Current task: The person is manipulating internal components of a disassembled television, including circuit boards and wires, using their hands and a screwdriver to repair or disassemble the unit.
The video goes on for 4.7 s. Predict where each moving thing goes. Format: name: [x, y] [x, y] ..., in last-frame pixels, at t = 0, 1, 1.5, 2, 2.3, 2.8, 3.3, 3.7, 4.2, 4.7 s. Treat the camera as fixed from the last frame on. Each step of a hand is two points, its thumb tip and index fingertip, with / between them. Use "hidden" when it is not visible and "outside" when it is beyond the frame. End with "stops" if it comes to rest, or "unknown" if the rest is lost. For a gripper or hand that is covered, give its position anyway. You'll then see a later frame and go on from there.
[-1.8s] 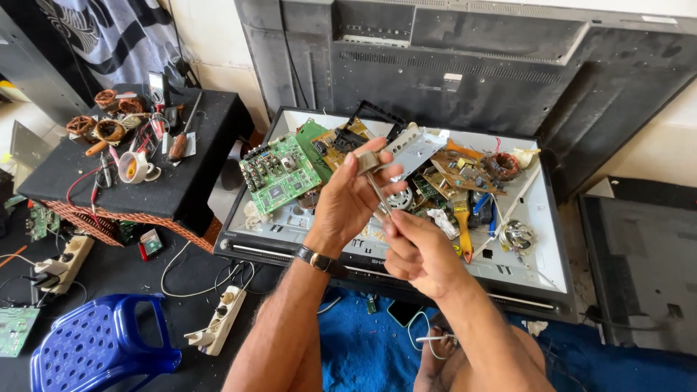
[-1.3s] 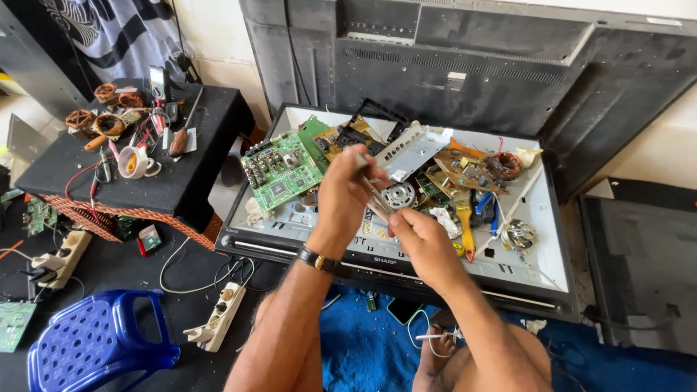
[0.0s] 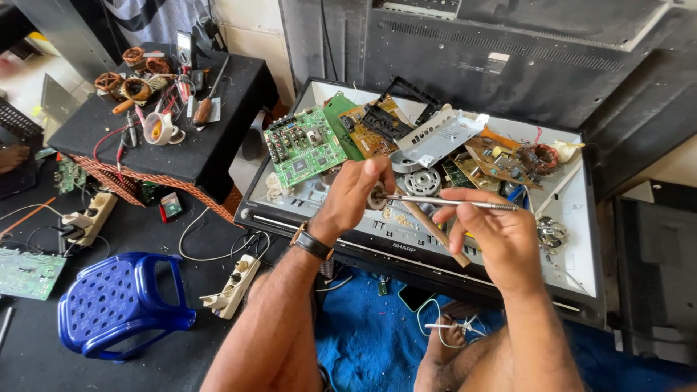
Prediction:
steel motor shaft: [449, 203] [461, 205] [466, 206] [472, 198] [459, 203] [453, 201] [448, 204] [414, 196] [393, 193] [402, 200]
round metal rotor: [378, 196] [406, 203] [405, 211] [407, 198] [406, 197] [391, 187] [392, 183] [371, 165] [376, 170] [383, 170]
left hand: [374, 164]/[393, 193] [393, 165]/[416, 192] [401, 151]/[424, 208] [399, 163]/[419, 204] [400, 164]/[412, 216] [378, 152]/[405, 184] [382, 154]/[404, 177] [365, 140]/[377, 154] [376, 152]/[391, 150] [398, 171]/[400, 159]
right hand: [463, 209]/[445, 195] [457, 197]/[443, 202] [463, 199]/[450, 205] [475, 193]/[460, 196] [458, 197]/[446, 199] [458, 199]/[447, 198] [444, 201]/[439, 197] [424, 203]/[417, 191] [406, 208]/[397, 216] [410, 211]/[408, 224]

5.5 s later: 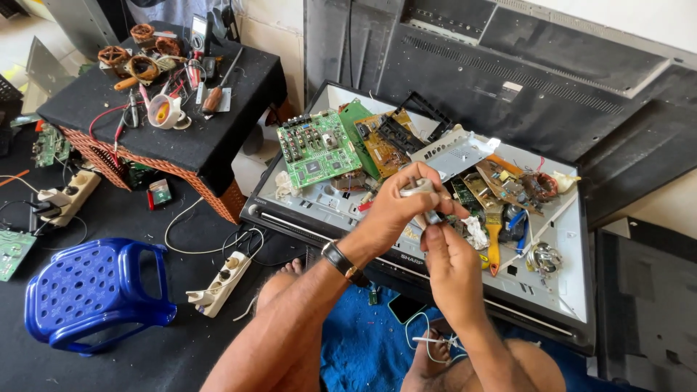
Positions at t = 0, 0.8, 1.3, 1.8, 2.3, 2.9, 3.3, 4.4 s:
steel motor shaft: [430, 218] [417, 220] [422, 218] [424, 213] [469, 216] [476, 224] [480, 224] [447, 231]
round metal rotor: [417, 192] [408, 189] [411, 189] [367, 146] [382, 163] [399, 182] stops
left hand: [436, 204]/[441, 187] [426, 198]/[428, 191] [434, 193]/[432, 189] [369, 124]/[367, 132] [425, 177]/[424, 181] [395, 167]/[403, 164] [382, 157]/[425, 173] [390, 156]/[416, 181]
right hand: [431, 225]/[423, 252] [431, 228]/[424, 255] [430, 223]/[418, 251] [430, 235]/[425, 251] [465, 232]/[455, 228] [477, 218]/[462, 216] [483, 215]/[467, 211] [446, 222]/[435, 223]

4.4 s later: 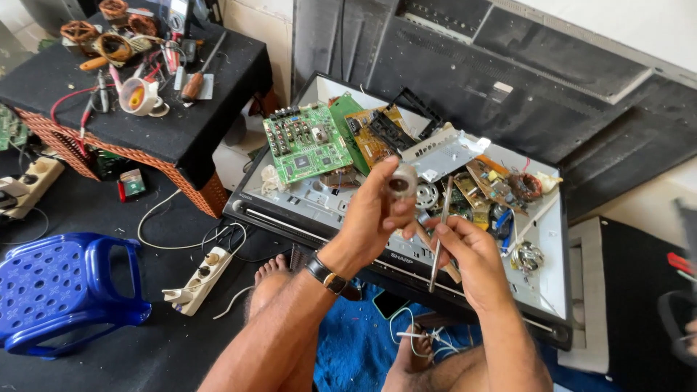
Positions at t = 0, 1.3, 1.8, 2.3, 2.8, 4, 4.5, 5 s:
steel motor shaft: [441, 234] hidden hidden [407, 238] [407, 238] [407, 238] [407, 238] [421, 227]
round metal rotor: [401, 183] [398, 189] [391, 180] [377, 176] [382, 182] hidden [365, 205] [363, 205]
flat rusty blade: [457, 238] [457, 238] [457, 238] [457, 238] [457, 244] [522, 212] [532, 215] [535, 215]
left hand: [390, 157]/[415, 183] [386, 171]/[417, 181] [378, 163]/[413, 172] [362, 160]/[400, 168] [365, 163]/[404, 176] [400, 220]/[400, 217] [399, 229]/[400, 223] [403, 218]/[396, 223]
right hand: [440, 225]/[429, 225] [461, 238]/[459, 231] [458, 246]/[456, 244] [471, 240]/[476, 233] [447, 245]/[454, 243] [501, 216]/[497, 208] [504, 214]/[500, 206] [512, 210]/[505, 202]

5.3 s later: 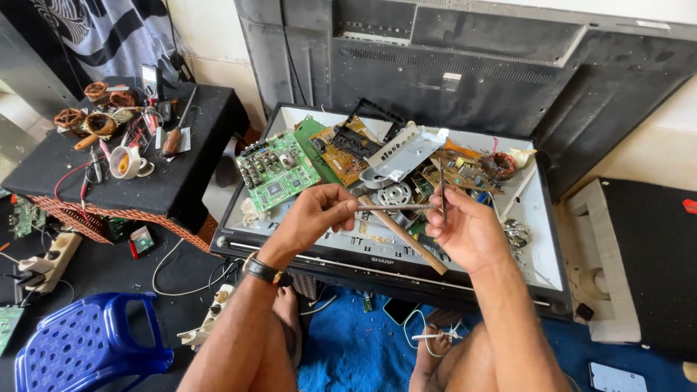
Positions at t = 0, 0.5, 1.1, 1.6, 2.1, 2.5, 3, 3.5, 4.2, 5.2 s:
steel motor shaft: [392, 207] [368, 189] [364, 194] [344, 193] [334, 196] [366, 208] [380, 209] [385, 213] [394, 229] [392, 191]
flat rusty blade: [443, 194] [421, 195] [402, 200] [371, 228] [393, 215] [412, 189] [414, 190] [412, 193] [422, 194] [437, 187]
left hand: [355, 207]/[356, 213] [329, 171]/[348, 166] [346, 186]/[357, 174] [338, 180]/[339, 194] [328, 178]/[357, 176] [357, 214]/[380, 183] [376, 219]/[384, 181] [381, 218]/[388, 185] [393, 237]/[401, 195] [343, 181]/[355, 179]
right hand: [448, 191]/[438, 188] [428, 189]/[420, 189] [413, 197]/[403, 199] [383, 213]/[375, 222] [404, 200]/[397, 205] [416, 192]/[415, 195] [414, 198]/[416, 199] [414, 199]/[419, 206] [423, 191]/[424, 194] [426, 200]/[420, 191]

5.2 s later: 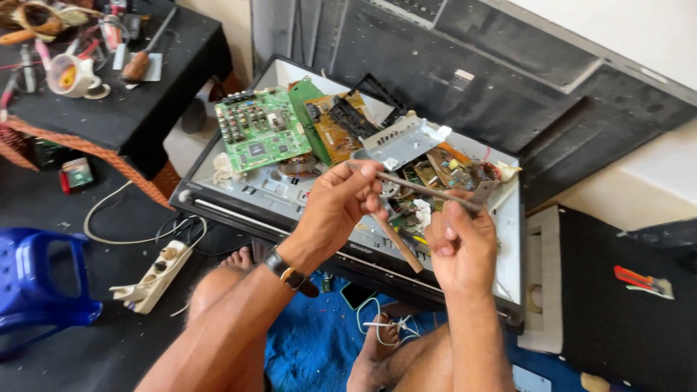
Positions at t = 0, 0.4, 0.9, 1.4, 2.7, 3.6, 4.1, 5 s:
steel motor shaft: [419, 187] [322, 212] [334, 218] [341, 222] [338, 220] [340, 224] [340, 230] [335, 226]
flat rusty blade: [480, 196] [387, 216] [360, 211] [350, 211] [347, 216] [332, 232] [336, 236] [328, 244]
left hand: [369, 166]/[379, 166] [317, 134]/[331, 161] [338, 149]/[358, 164] [351, 151]/[354, 171] [349, 152]/[355, 174] [350, 158]/[359, 180] [353, 162]/[359, 184] [344, 155]/[351, 178]
right hand: [455, 206]/[450, 194] [385, 237]/[382, 215] [358, 224]/[361, 206] [350, 211]/[351, 209] [349, 220]/[351, 225] [333, 241]/[339, 242] [337, 240]/[341, 243] [330, 250]/[335, 253]

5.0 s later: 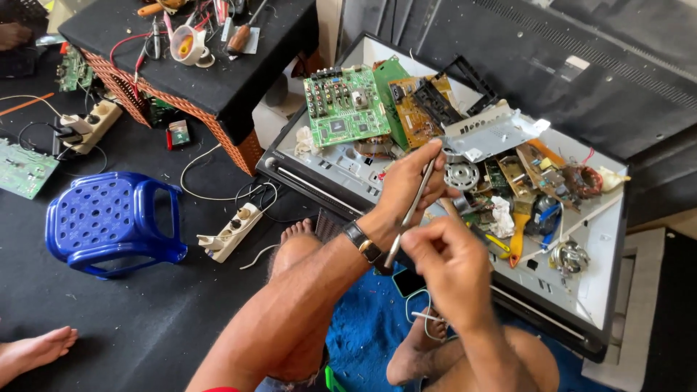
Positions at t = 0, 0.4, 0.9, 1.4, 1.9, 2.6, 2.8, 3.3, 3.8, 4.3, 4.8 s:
flat rusty blade: [403, 230] [426, 211] [426, 206] [428, 206] [423, 205] [409, 222] [396, 230] [401, 222] [424, 205] [419, 211] [398, 234]
right hand: [404, 236]/[409, 239] [425, 212]/[425, 220] [429, 210]/[431, 217] [431, 210]/[433, 216] [426, 215]/[426, 218] [409, 230]/[411, 232] [398, 240]/[404, 239] [403, 232]/[408, 234] [425, 214]/[428, 219] [424, 222]/[427, 225] [399, 241]/[405, 240]

